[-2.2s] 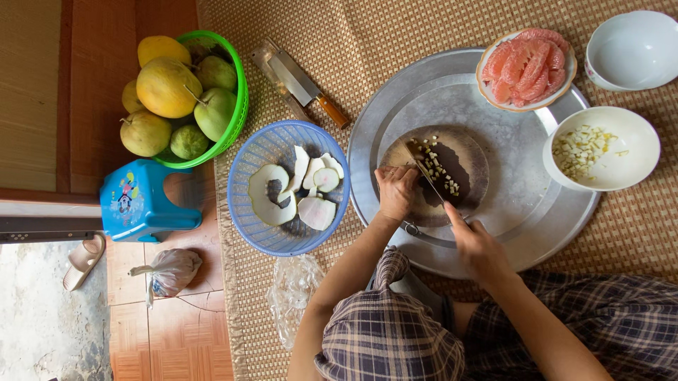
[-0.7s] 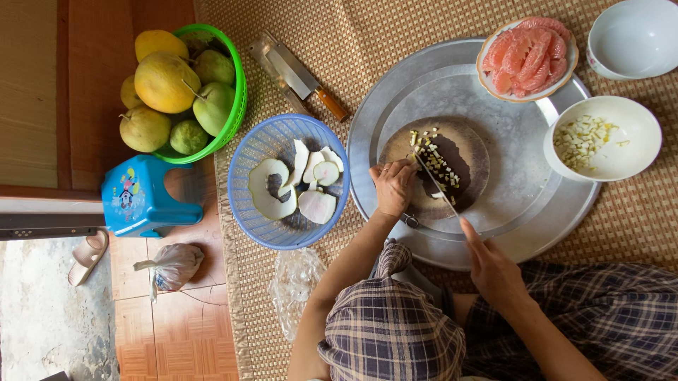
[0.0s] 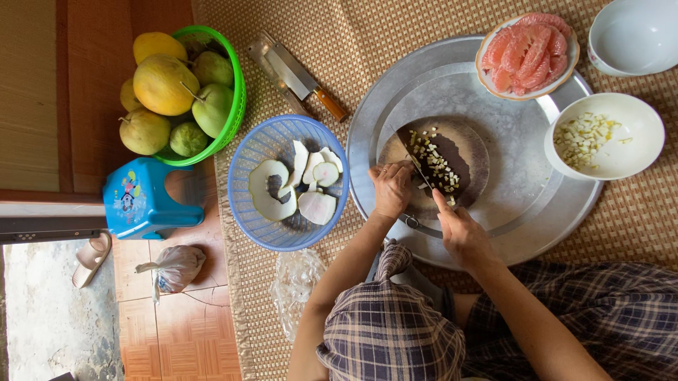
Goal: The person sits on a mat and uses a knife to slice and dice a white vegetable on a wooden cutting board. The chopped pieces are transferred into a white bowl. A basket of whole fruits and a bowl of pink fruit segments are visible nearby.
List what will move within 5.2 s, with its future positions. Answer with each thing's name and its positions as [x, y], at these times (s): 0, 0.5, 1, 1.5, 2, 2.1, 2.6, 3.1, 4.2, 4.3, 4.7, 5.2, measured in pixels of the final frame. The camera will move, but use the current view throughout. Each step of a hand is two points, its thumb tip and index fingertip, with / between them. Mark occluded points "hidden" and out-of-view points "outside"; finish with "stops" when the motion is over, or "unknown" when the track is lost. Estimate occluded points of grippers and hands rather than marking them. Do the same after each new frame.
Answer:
dark-handled kitchen knife: [424, 175] [432, 176] [435, 192] [463, 181] [496, 214] [506, 218] [497, 185] [488, 177] [436, 198] [438, 198] [525, 187] [642, 208]
pile of diced pomelo peel: [434, 161] [434, 161] [434, 161] [434, 161] [431, 151] [436, 150] [447, 168] [444, 162] [427, 162] [428, 162] [534, 138] [628, 138]
left hand: [407, 172]/[412, 167] [415, 169]/[411, 163] [407, 173]/[410, 167] [423, 168]/[419, 160] [448, 189]/[474, 163] [450, 191]/[462, 157] [448, 157]/[435, 122] [455, 180]/[435, 139] [431, 159]/[421, 140] [431, 159]/[422, 141] [540, 134]/[541, 107] [628, 121]/[628, 109]
right hand: [439, 218]/[437, 190] [458, 230]/[454, 200] [467, 247]/[460, 216] [486, 233]/[497, 202] [527, 256]/[537, 236] [539, 268]/[552, 244] [508, 228]/[517, 213] [504, 224]/[514, 209] [444, 232]/[445, 208] [445, 232]/[444, 207] [515, 235]/[526, 207] [617, 264]/[641, 237]

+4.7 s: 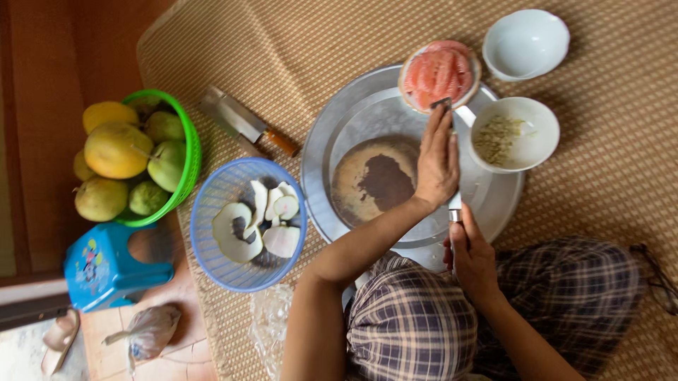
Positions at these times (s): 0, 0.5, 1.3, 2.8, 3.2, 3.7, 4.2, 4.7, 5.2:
dark-handled kitchen knife: [454, 185] [547, 185] [420, 173] [393, 185] [395, 191] [383, 193] [355, 175] [386, 200] [368, 188]
pile of diced pomelo peel: [447, 143] [524, 130] hidden hidden hidden hidden hidden hidden hidden
broad white pomelo peel piece: [281, 241] [281, 241] [281, 241] [260, 173] [352, 171] [361, 170] [359, 171] [351, 191] [358, 194]
left hand: [453, 139]/[448, 116] [524, 115]/[524, 105] [356, 144]/[357, 142] [262, 192]/[242, 179] [350, 186]/[340, 166] [360, 189]/[347, 169] [357, 190]/[348, 171] [343, 190]/[343, 184] [352, 195]/[350, 181]
right hand: [455, 229]/[460, 202] [538, 238]/[553, 210] [442, 220]/[441, 195] [417, 225]/[418, 203] [419, 232]/[415, 203] [417, 233]/[405, 206] [384, 209]/[373, 183] [425, 245]/[413, 217] [402, 225]/[391, 201]

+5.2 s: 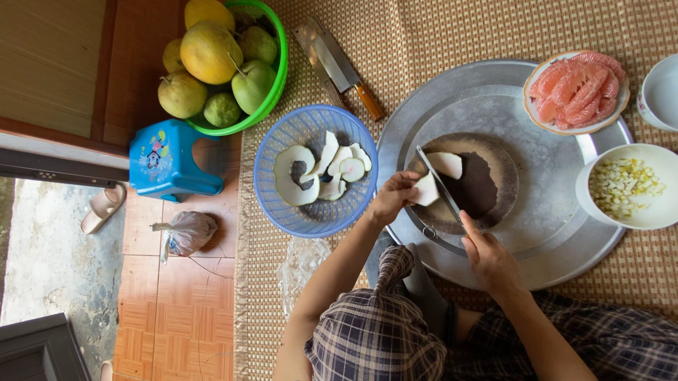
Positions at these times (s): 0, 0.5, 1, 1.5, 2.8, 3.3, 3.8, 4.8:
dark-handled kitchen knife: [443, 190] [483, 198] [455, 202] [455, 192] [461, 202] [440, 178] [466, 214] [458, 211]
broad white pomelo peel piece: [425, 190] [425, 182] [429, 177] [429, 178] [436, 175] [436, 179] stops
white pomelo peel wedge: [446, 164] [482, 163] stops
left hand: [419, 189]/[421, 174] [420, 186]/[412, 158] [427, 189]/[427, 171] stops
right hand: [463, 241]/[463, 213] [493, 252]/[500, 224] [464, 256]/[470, 227] [468, 252]/[472, 224] [477, 262]/[477, 231] [457, 228]/[454, 201] [484, 279]/[486, 247] [480, 277]/[480, 245]

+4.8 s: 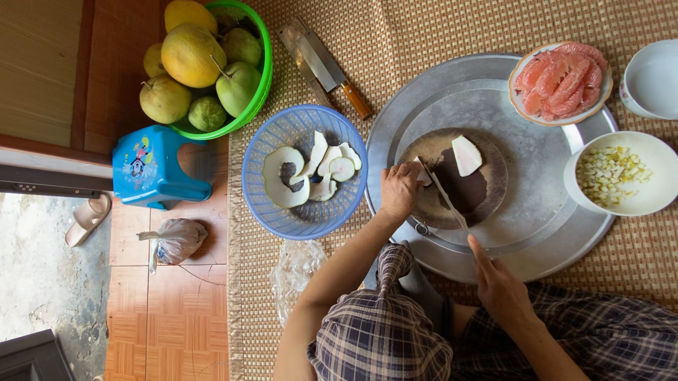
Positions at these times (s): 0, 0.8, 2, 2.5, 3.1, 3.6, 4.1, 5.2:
dark-handled kitchen knife: [449, 203] [425, 178] [431, 197] [469, 199] [485, 181] [484, 183] [490, 200] [460, 202]
broad white pomelo peel piece: [422, 174] [413, 177] [409, 180] [417, 179] [412, 178] [412, 178] [412, 178] [423, 176]
bunch of pomelo peel strips: hidden hidden [458, 215] [458, 215] [455, 183] [447, 184] [456, 174] [460, 180]
left hand: [421, 183]/[419, 165] [418, 185]/[415, 169] [413, 183]/[411, 175] [428, 190]/[428, 180] [455, 192]/[475, 179] [459, 249]/[460, 245] [455, 202]/[460, 176] [414, 186]/[414, 177]
right hand: [473, 268]/[472, 236] [437, 225]/[436, 198] [450, 249]/[446, 221] [485, 249]/[483, 220] [496, 237]/[500, 205] [500, 242]/[498, 213] [515, 246]/[511, 220] [482, 253]/[481, 227]

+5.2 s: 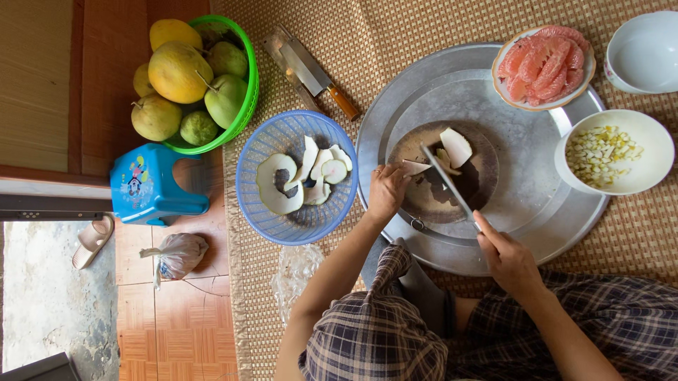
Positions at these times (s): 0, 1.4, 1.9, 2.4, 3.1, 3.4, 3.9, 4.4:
dark-handled kitchen knife: [453, 190] [412, 173] [436, 196] [407, 170] [419, 186] [414, 180] [470, 193] [483, 216]
broad white pomelo peel piece: [414, 167] [401, 170] [405, 170] [398, 168] [399, 171] [399, 171] hidden hidden
bunch of pomelo peel strips: [445, 163] [445, 163] [445, 163] [445, 163] [445, 163] [445, 163] [457, 172] [448, 170]
left hand: [407, 179]/[407, 170] [401, 173]/[404, 167] [404, 171]/[404, 166] [396, 176]/[400, 171] [395, 175]/[400, 170] [395, 177]/[399, 169] [433, 178]/[439, 166] [442, 159]/[440, 155]
right hand: [480, 240]/[477, 213] [431, 221]/[426, 193] [466, 259]/[461, 229] [428, 217]/[420, 186] [449, 233]/[436, 203] [434, 228]/[429, 200] [493, 237]/[505, 213] [523, 262]/[528, 237]

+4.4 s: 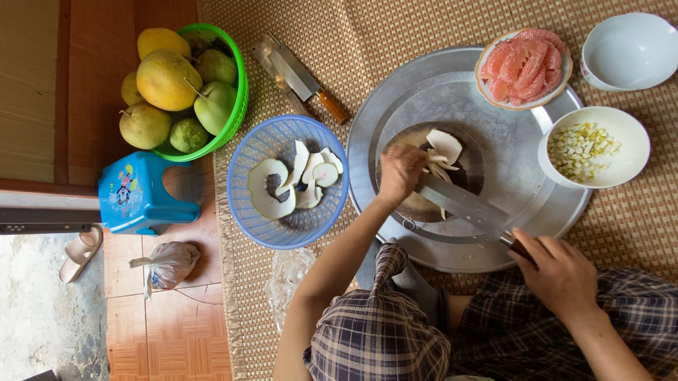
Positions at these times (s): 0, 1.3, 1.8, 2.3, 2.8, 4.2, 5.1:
dark-handled kitchen knife: [474, 212] [507, 175] [507, 175] [507, 175] [507, 175] [507, 175] [443, 190]
white pomelo peel wedge: [445, 145] [445, 145] [445, 145] [445, 145] [433, 136] stops
bunch of pomelo peel strips: [439, 168] [441, 177] [437, 177] [439, 178] [437, 177] [414, 170] [410, 168]
left hand: [432, 158]/[430, 154] [427, 177]/[444, 161] [431, 182]/[439, 165] [435, 176]/[443, 163] [431, 190]/[428, 162] [412, 181]/[415, 165] [410, 179]/[411, 168]
right hand: [514, 255]/[518, 230] [446, 213]/[455, 207] [452, 186]/[459, 182] [448, 158]/[458, 144] [443, 166]/[446, 141] [443, 181]/[447, 158] [474, 239]/[475, 210]

